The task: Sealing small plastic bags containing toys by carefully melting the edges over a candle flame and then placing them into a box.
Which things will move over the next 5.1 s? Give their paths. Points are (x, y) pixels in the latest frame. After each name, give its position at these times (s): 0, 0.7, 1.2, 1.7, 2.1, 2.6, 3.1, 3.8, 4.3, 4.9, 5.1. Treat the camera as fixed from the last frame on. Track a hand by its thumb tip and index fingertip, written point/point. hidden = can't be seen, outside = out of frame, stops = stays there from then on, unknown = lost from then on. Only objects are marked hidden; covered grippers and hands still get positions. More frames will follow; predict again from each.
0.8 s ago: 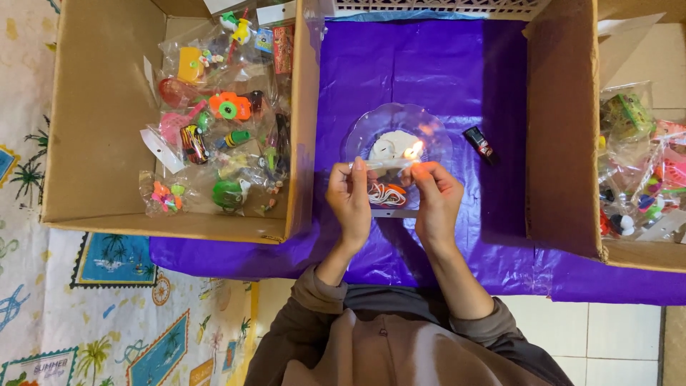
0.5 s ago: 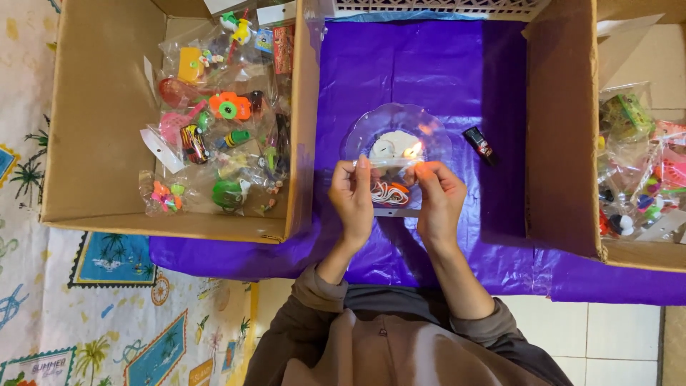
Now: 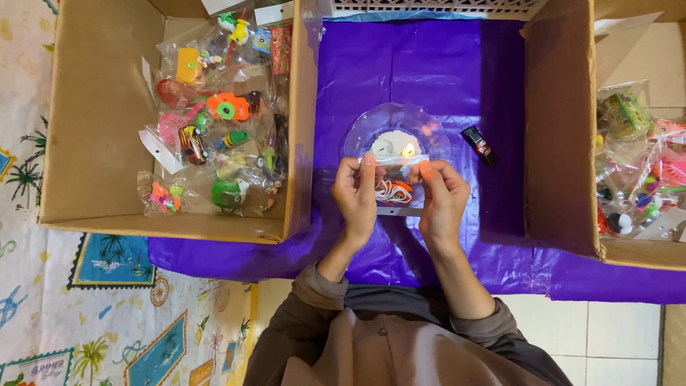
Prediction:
clear plastic bag with orange toy and white string: (394, 188) (398, 197) (395, 211) (398, 218) (397, 219) (399, 223) (397, 220) (393, 208) (392, 200) stops
left hand: (366, 157)/(374, 171) (374, 170)/(380, 181) (366, 184)/(373, 193) (372, 192)/(379, 200) (373, 193)/(379, 202) (377, 195)/(382, 203) (374, 192)/(378, 200) (365, 170)/(372, 182) (367, 160)/(375, 171) (366, 153)/(374, 166) (368, 153)/(375, 167)
right hand: (423, 164)/(416, 172) (427, 174)/(421, 176) (421, 188)/(415, 183) (425, 193)/(422, 189) (430, 189)/(429, 189) (419, 195)/(419, 197) (413, 194)/(411, 182) (423, 174)/(414, 188) (423, 166)/(418, 184) stops

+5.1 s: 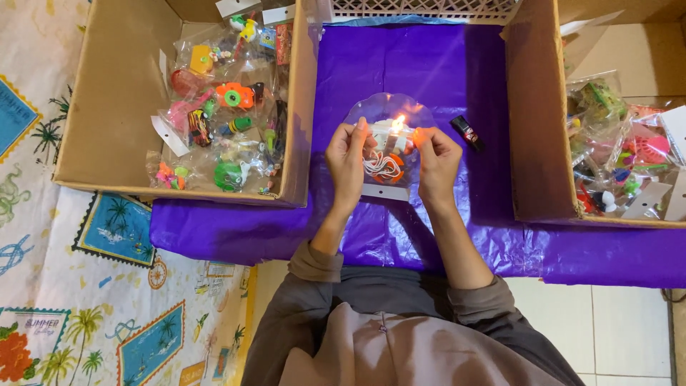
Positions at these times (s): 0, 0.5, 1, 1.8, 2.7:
clear plastic bag with orange toy and white string: (386, 164) (386, 162) (388, 162) (393, 163) (402, 166)
left hand: (362, 123)/(370, 138) (362, 121)/(370, 137) (366, 119)/(373, 137) (370, 120)/(377, 138) (379, 123)/(382, 147)
right hand: (415, 135)/(410, 150) (414, 133)/(411, 150) (419, 130)/(414, 149) (422, 130)/(417, 149) (434, 132)/(427, 156)

